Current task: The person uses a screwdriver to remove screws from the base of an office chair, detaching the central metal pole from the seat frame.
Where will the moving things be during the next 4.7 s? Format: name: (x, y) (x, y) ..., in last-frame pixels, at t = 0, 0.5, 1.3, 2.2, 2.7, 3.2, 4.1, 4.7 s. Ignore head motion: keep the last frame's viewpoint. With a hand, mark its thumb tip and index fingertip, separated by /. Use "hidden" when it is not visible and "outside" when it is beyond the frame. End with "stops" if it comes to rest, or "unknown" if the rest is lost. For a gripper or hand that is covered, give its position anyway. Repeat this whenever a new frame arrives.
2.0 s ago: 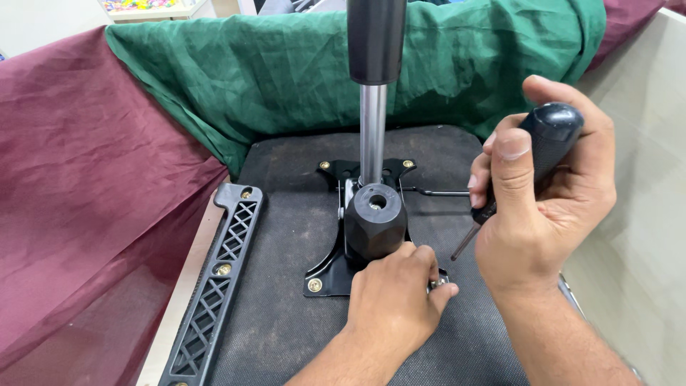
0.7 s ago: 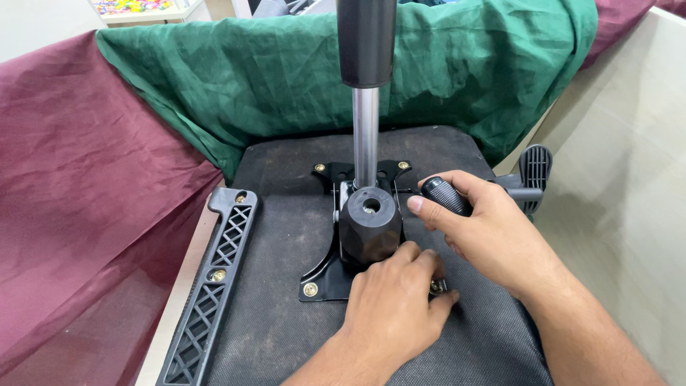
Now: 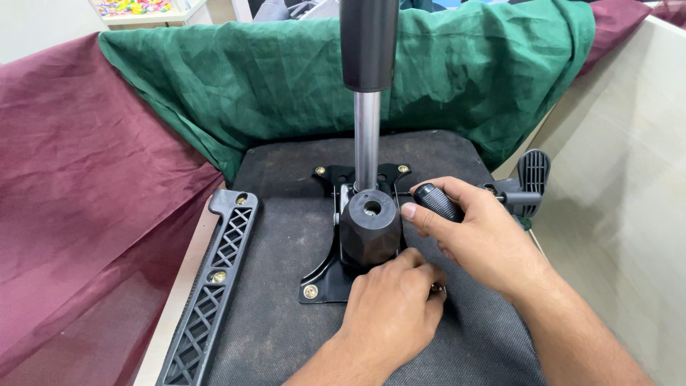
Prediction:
black-handled screwdriver: (439, 205) (438, 203) (435, 204) (434, 204) (435, 205) (444, 216) (462, 250) (476, 243)
brass screw: (436, 288) (437, 286) (439, 285) (439, 283) (440, 283) (437, 285) (439, 284) (447, 270)
left hand: (440, 298)/(437, 289) (439, 297)/(435, 288) (437, 297)/(431, 288) (449, 296)/(435, 275) (447, 295)/(432, 278) (446, 297)/(432, 275) (440, 296)/(434, 280) (450, 279)/(449, 269)
right hand: (400, 207)/(410, 201) (399, 207)/(408, 199) (401, 205)/(405, 201) (401, 204)/(404, 201) (400, 205)/(404, 203) (412, 217)/(418, 206) (446, 273)/(437, 245) (456, 268)/(451, 233)

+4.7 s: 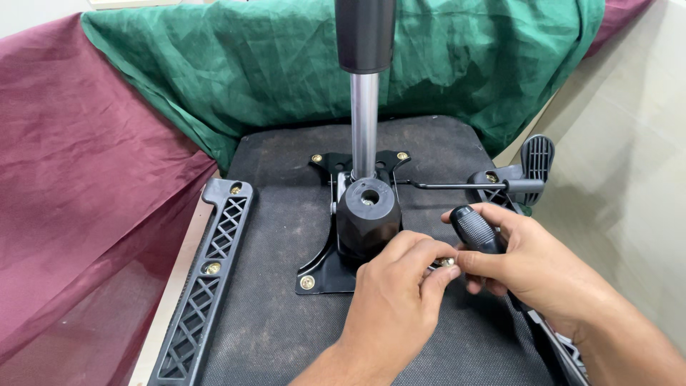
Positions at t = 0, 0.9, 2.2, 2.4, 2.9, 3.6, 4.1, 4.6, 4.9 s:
black-handled screwdriver: (477, 234) (410, 284) (302, 193) (302, 188) (282, 189) (239, 184) (299, 190) (271, 193) (272, 190)
brass screw: (447, 262) (357, 303) hidden hidden hidden hidden hidden hidden hidden
left hand: (450, 271)/(449, 261) (355, 303)/(353, 292) (294, 263)/(296, 249) (302, 270)/(304, 255) (303, 278)/(304, 262) (298, 274)/(295, 261) (309, 276)/(301, 265) stops
right hand: (456, 259)/(452, 223) (368, 310)/(372, 259) (292, 206)/(309, 136) (290, 202)/(310, 131) (255, 205)/(272, 126) (202, 191)/(206, 130) (273, 141)/(264, 107) (263, 126)/(250, 145) (266, 127)/(241, 141)

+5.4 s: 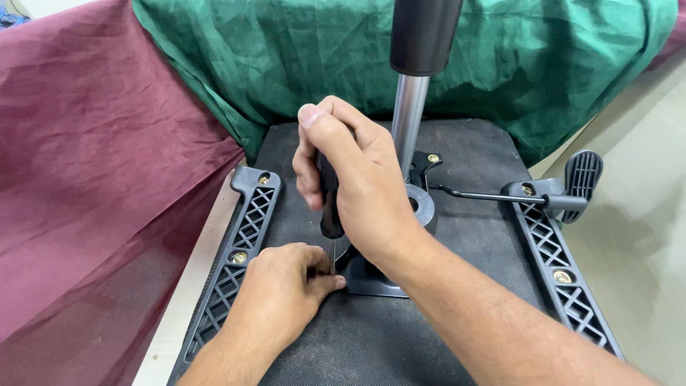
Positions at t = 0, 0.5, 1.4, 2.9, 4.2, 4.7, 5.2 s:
black-handled screwdriver: (329, 193) (326, 194) (327, 192) (321, 170) (295, 182) stops
right hand: (307, 108)/(308, 152) (305, 115)/(309, 157) (311, 113)/(308, 140) (286, 140)/(309, 129) (293, 126)/(276, 126) (318, 119)/(268, 137) (314, 123)/(285, 123)

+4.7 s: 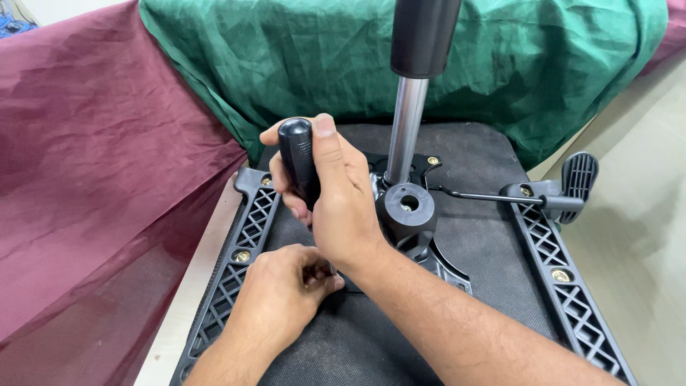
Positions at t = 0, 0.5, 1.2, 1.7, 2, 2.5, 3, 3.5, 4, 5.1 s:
black-handled screwdriver: (303, 177) (300, 178) (314, 178) (316, 171) (296, 171) (315, 178) (309, 183) (279, 180) (280, 186) (294, 173)
left hand: (345, 278)/(328, 264) (334, 282)/(329, 271) (347, 281)/(325, 271) (342, 280)/(322, 273) (343, 282)/(325, 270) (345, 286)/(320, 279) (348, 283)/(322, 276) (334, 278)/(321, 261) (341, 285)/(331, 263) (336, 276)/(320, 266)
right hand: (320, 120)/(271, 139) (316, 124)/(288, 124) (294, 130)/(294, 102) (281, 155)/(296, 114) (297, 136)/(278, 114) (329, 121)/(298, 95) (294, 143)/(288, 106) (290, 139)/(255, 146) (272, 129)/(249, 149) (259, 152)/(289, 102)

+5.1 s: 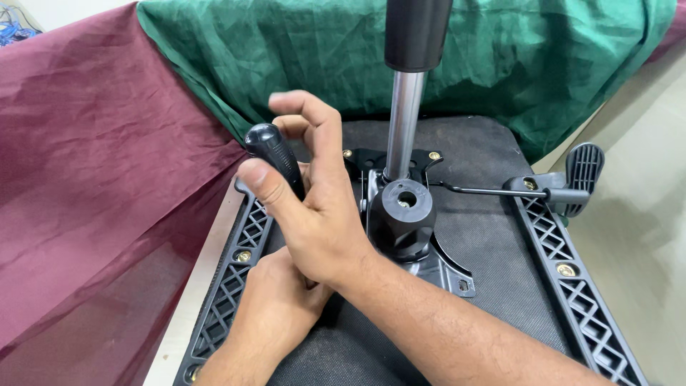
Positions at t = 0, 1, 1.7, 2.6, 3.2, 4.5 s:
black-handled screwdriver: (283, 169) (289, 161) (286, 173) (305, 155) (312, 152) (362, 200)
right hand: (245, 149)/(276, 98) (288, 127)/(279, 101) (251, 160)/(261, 117) (266, 132)/(271, 115) (285, 139)/(285, 113) (348, 122)/(327, 109)

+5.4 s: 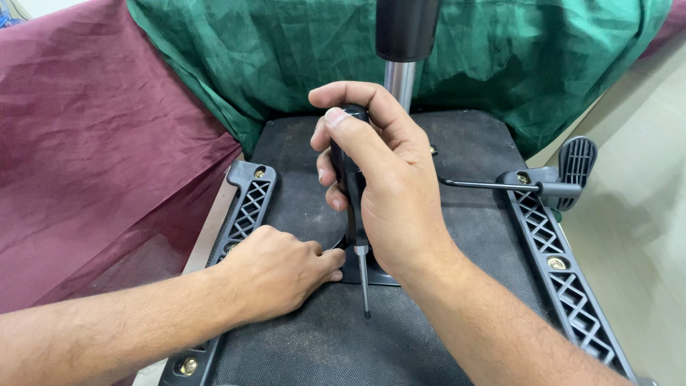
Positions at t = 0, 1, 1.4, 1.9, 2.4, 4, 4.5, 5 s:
left hand: (340, 280)/(328, 263) (339, 264)/(303, 277) (339, 262)/(307, 279) (341, 261)/(308, 273) (338, 263)/(306, 276) (339, 271)/(307, 264) (341, 267)/(308, 269) (343, 264)/(307, 273)

